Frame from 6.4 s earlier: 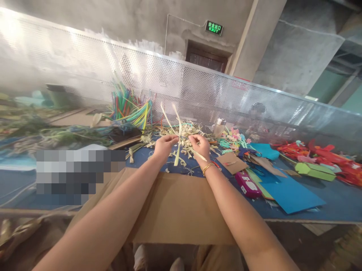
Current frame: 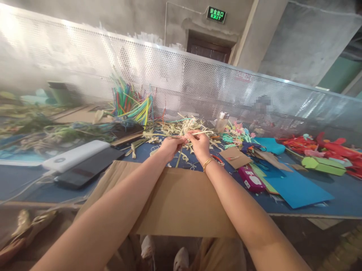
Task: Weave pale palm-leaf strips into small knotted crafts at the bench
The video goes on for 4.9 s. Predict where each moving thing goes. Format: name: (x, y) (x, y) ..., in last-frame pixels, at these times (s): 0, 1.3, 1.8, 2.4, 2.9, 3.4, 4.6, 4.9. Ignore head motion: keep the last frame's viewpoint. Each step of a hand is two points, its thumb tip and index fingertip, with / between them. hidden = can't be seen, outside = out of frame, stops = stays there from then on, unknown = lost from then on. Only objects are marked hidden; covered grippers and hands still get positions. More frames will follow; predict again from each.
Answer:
left hand: (187, 139)/(186, 140) (182, 133)/(179, 137) (182, 134)/(184, 135) (182, 135)/(180, 134) (184, 137)/(182, 135) (183, 135)/(180, 136) (188, 137)/(185, 139) (184, 135)/(182, 136)
right hand: (187, 135)/(189, 134) (187, 135)/(191, 136) (189, 135)/(193, 136) (181, 140)/(185, 140) (186, 139)/(184, 142) (186, 136)/(182, 137) (189, 136)/(187, 136) (189, 138)/(183, 137)

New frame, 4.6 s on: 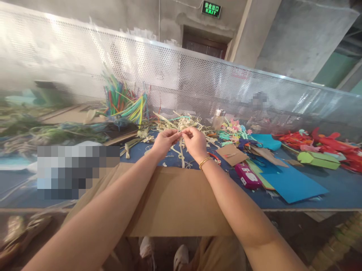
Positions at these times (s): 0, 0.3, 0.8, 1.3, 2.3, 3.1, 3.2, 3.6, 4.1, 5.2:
left hand: (183, 135)/(180, 137) (178, 133)/(177, 134) (181, 135)/(179, 136) (183, 139)/(179, 134) (176, 134)/(173, 134) (180, 136)/(176, 136) (181, 136)/(177, 137) (180, 135)/(177, 138) (179, 135)/(175, 137) (177, 137)/(173, 139)

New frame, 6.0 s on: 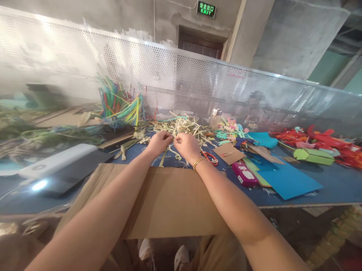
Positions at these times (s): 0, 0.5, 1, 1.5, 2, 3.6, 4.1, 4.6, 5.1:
pale palm-leaf strip weaving: (173, 138) (175, 138) (175, 139) (174, 137) (175, 137) (178, 134) (182, 137) (176, 136) (179, 137)
right hand: (176, 141)/(176, 144) (178, 141)/(178, 144) (177, 141)/(178, 143) (178, 139)/(177, 139) (178, 138)/(176, 141) (179, 130)/(178, 132) (182, 126)/(181, 129) (182, 131)/(182, 135) (181, 132)/(180, 134)

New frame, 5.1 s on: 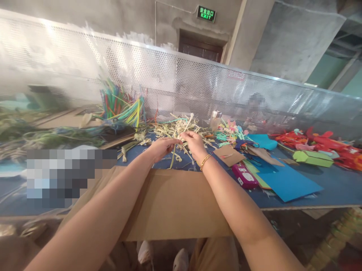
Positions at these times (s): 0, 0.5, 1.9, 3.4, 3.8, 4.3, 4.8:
pale palm-leaf strip weaving: (180, 139) (175, 139) (178, 141) (169, 143) (170, 141) (176, 138) (175, 140)
left hand: (181, 141)/(179, 144) (178, 139)/(174, 141) (181, 145)/(176, 150) (172, 136)/(170, 136) (172, 135)/(171, 136) (175, 140)/(174, 141) (174, 143)/(174, 143)
right hand: (182, 134)/(181, 136) (179, 137)/(181, 145) (177, 137)/(177, 139) (170, 150)/(173, 155) (172, 144)/(175, 152) (178, 142)/(177, 141) (178, 143)/(179, 148)

